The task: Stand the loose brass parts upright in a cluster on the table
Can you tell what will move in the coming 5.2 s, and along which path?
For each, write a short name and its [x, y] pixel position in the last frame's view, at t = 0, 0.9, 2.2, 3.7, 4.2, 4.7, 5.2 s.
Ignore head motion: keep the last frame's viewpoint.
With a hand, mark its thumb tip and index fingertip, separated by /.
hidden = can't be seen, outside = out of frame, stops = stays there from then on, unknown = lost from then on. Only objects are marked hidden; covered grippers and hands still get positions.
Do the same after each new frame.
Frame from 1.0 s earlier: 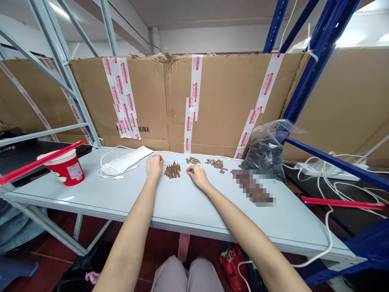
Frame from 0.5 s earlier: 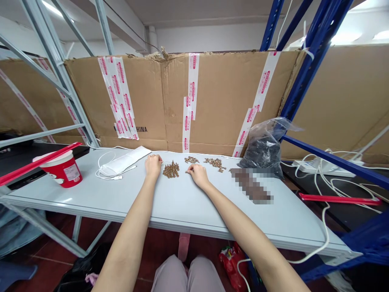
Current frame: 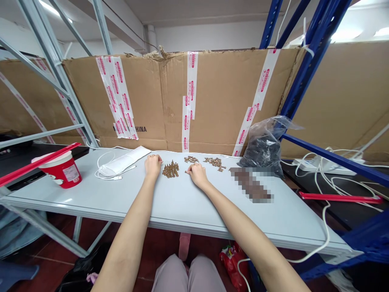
right hand: [189, 171]/[189, 173] [183, 169]/[182, 170] [181, 169]/[181, 172] [263, 186]/[255, 181] [261, 181]/[253, 179] [258, 178]/[247, 178] [260, 176]/[251, 173]

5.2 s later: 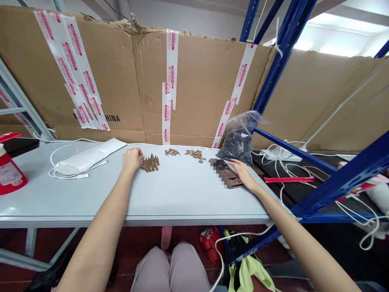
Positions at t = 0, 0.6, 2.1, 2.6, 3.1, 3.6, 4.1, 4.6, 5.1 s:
left hand: [143, 156]/[142, 156] [143, 156]/[142, 155] [164, 157]/[169, 155] [165, 156]/[167, 156] stops
right hand: [235, 166]/[227, 163] [233, 167]/[227, 165] [169, 156]/[169, 153] [169, 153]/[167, 155] stops

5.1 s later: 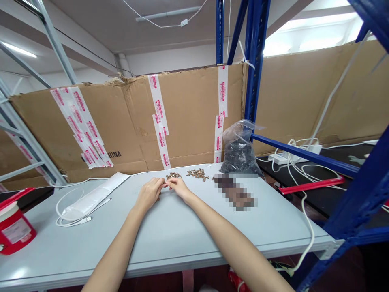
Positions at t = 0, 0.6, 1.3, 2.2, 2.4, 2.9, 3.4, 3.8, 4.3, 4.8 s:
left hand: [163, 185]/[164, 186] [164, 185]/[163, 186] [161, 185]/[164, 186] [162, 186]/[164, 186] [161, 185]/[162, 189] [152, 180]/[153, 182] [132, 187]/[134, 188] [134, 191]/[134, 192] stops
right hand: [164, 181]/[164, 186] [165, 181]/[164, 186] [165, 182]/[164, 185] [164, 183]/[164, 187] [164, 183]/[164, 186] [166, 182]/[168, 181] [166, 185]/[168, 185] [165, 191]/[166, 191] [162, 196]/[161, 198] [162, 196]/[163, 196]

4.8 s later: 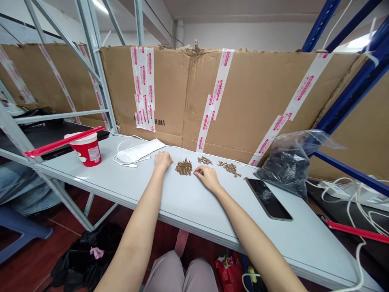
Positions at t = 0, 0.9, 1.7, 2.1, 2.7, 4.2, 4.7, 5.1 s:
left hand: [172, 161]/[170, 161] [175, 156]/[173, 155] [177, 154]/[175, 155] [176, 154]/[174, 156] [185, 152]/[183, 150] [198, 158]/[196, 160] [203, 166]/[204, 160] [204, 167]/[203, 167]
right hand: [196, 173]/[195, 173] [193, 171]/[194, 172] [200, 164]/[198, 161] [200, 166]/[199, 166] [205, 160]/[202, 158] [200, 199]/[197, 201] [203, 164]/[206, 163] [204, 165]/[205, 164]

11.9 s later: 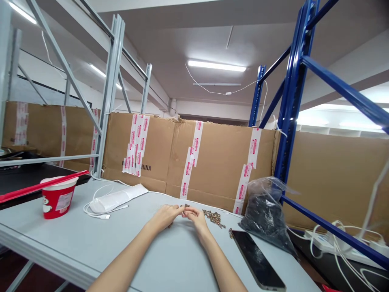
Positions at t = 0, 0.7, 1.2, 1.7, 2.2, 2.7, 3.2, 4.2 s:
left hand: [174, 217]/[184, 214] [174, 216]/[182, 215] [177, 215]/[184, 214] [177, 214]/[182, 214] [183, 212]/[181, 214] [182, 212]/[180, 214] [184, 211]/[182, 213] [149, 199]/[148, 200]
right hand: [184, 213]/[185, 211] [183, 214]/[183, 212] [185, 214]/[183, 212] [184, 212]/[183, 212] [183, 212]/[182, 213] [183, 214]/[180, 212] [184, 214]/[183, 212] [176, 222]/[178, 221]

